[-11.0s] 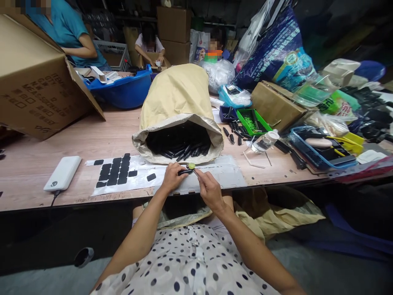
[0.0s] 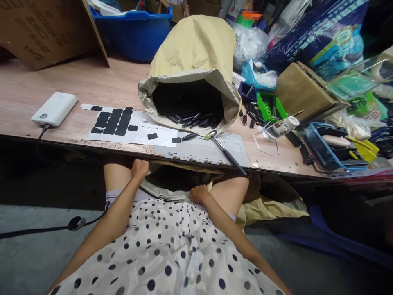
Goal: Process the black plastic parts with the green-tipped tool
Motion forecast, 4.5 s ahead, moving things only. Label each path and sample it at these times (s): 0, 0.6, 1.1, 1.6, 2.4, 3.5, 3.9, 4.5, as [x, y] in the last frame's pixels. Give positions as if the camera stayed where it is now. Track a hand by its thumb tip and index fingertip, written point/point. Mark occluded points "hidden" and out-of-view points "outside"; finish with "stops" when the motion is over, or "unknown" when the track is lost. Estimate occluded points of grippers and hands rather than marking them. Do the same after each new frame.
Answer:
small hammer with green tip: [226, 152] [226, 152] [221, 151] [215, 153] [202, 158] [221, 148] stops
black plastic part: [189, 137] [189, 137] [189, 139] [186, 145] [185, 145] hidden hidden hidden
open beige sack with rolled rim: [175, 184] [176, 183] [183, 184] stops
right hand: [187, 195]/[189, 195] [185, 180]/[182, 179] [220, 151]/[220, 150] unknown

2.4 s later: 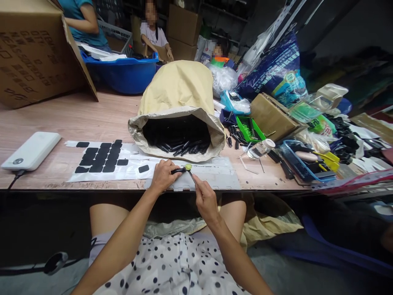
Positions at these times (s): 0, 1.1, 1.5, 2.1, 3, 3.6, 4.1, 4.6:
small hammer with green tip: [197, 184] [213, 169] [213, 168] [212, 167] [198, 176] [202, 176] [204, 178] [198, 180]
black plastic part: hidden hidden hidden [182, 153] [181, 166] stops
right hand: [198, 184]/[191, 173] [207, 164]/[204, 158] [206, 164]/[203, 159] [206, 164]/[203, 159] [198, 175]/[191, 164] [200, 176]/[196, 165] [202, 176]/[199, 166] [195, 179]/[189, 169]

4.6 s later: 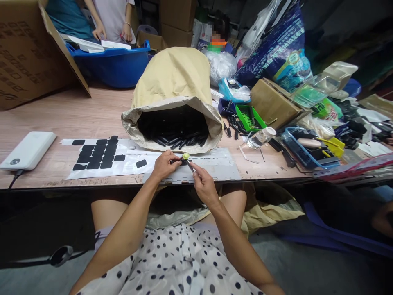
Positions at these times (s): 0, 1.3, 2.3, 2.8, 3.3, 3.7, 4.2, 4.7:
small hammer with green tip: [196, 173] [202, 173] [217, 166] [217, 165] stops
black plastic part: [181, 161] [184, 163] [188, 170] [177, 195] hidden hidden hidden hidden
left hand: [180, 162]/[181, 161] [180, 165]/[182, 162] [184, 173]/[187, 171] [178, 197]/[181, 194] [169, 147]/[173, 145] [164, 140]/[164, 139] [190, 160]/[188, 160] [185, 163]/[185, 160]
right hand: [194, 172]/[187, 162] [200, 172]/[194, 160] [213, 160]/[209, 153] stops

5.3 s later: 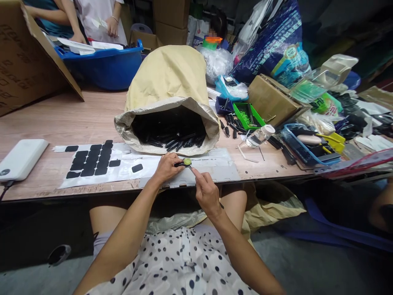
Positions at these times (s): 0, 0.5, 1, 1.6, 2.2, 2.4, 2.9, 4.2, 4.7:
small hammer with green tip: [200, 179] [204, 176] [215, 166] [215, 166] [215, 165] [214, 165] [214, 166] [197, 173] [199, 172]
black plastic part: [181, 164] [183, 164] [183, 164] [196, 209] hidden hidden hidden hidden hidden
black plastic part: hidden hidden hidden hidden hidden hidden [159, 146] [180, 162] [182, 162]
left hand: [183, 166]/[186, 164] [184, 166]/[186, 163] [183, 167]/[185, 164] [194, 209]/[197, 208] [184, 209]/[188, 208] [174, 163]/[177, 165] [157, 147]/[159, 146] [181, 165]/[179, 163] [181, 165]/[180, 164]
right hand: [198, 179]/[189, 167] [204, 176]/[197, 164] [210, 161]/[206, 155] [209, 161]/[206, 156] [209, 161]/[206, 156] [209, 161]/[206, 156] [208, 162]/[205, 156] [194, 173]/[186, 163] [197, 173]/[189, 163]

